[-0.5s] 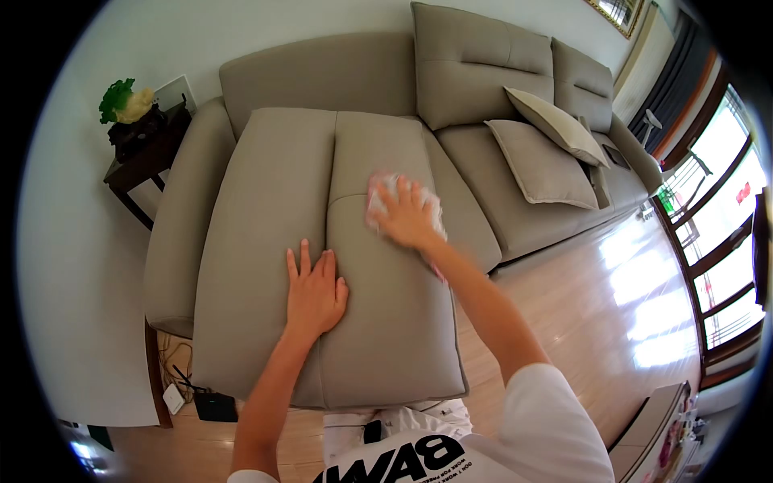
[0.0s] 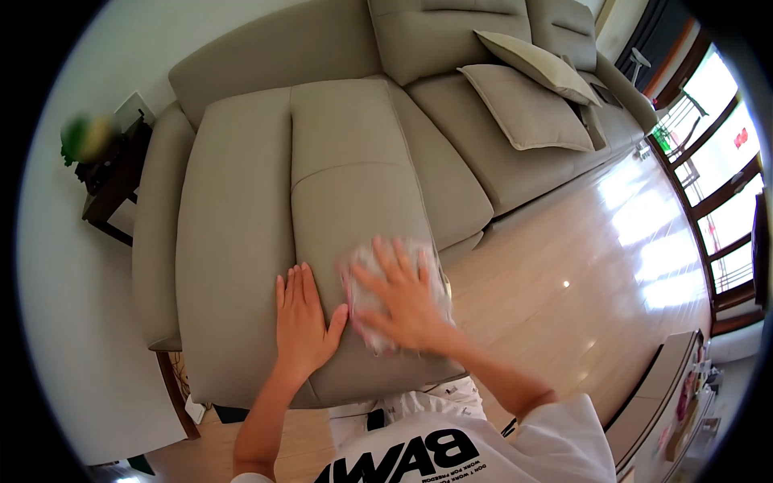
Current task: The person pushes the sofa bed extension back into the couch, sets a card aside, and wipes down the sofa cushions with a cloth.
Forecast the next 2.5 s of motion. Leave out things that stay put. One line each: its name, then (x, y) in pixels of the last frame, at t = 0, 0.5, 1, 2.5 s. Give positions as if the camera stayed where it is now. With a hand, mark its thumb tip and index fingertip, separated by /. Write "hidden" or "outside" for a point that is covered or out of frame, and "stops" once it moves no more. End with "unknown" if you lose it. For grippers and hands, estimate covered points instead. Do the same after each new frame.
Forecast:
pink and white cloth: (389, 293) (384, 155) (439, 323) (429, 298)
left hand: (341, 305)/(306, 266) (354, 296)/(313, 258) (347, 306)/(310, 268) (347, 266)/(308, 238)
right hand: (362, 312)/(356, 263) (377, 144)/(385, 129) (435, 326)/(440, 290) (411, 301)/(404, 267)

